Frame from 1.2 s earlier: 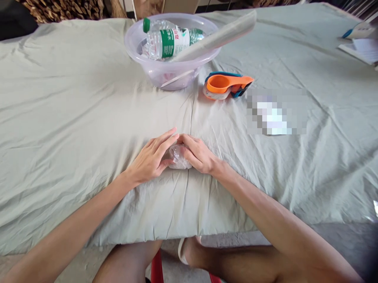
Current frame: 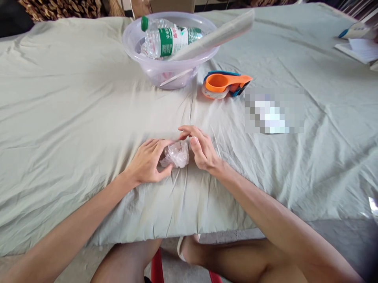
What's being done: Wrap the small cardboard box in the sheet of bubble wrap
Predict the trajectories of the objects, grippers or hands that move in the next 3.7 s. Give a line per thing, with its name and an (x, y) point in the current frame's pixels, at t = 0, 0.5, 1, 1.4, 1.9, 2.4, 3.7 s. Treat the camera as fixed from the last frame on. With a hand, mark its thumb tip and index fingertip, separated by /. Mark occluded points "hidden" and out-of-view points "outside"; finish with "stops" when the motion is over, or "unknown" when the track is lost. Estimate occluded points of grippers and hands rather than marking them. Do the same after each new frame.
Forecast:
left hand: (170, 161)/(176, 143) (140, 133)/(153, 127) (152, 130)/(157, 137) (152, 129)/(157, 134) (142, 143)/(147, 144) (178, 167)/(167, 151) (172, 163)/(179, 146)
right hand: (193, 137)/(176, 131) (197, 131)/(180, 132) (198, 126)/(183, 132) (214, 105)/(197, 119) (220, 142)/(217, 142) (195, 144)/(189, 138) (180, 158)/(177, 157)

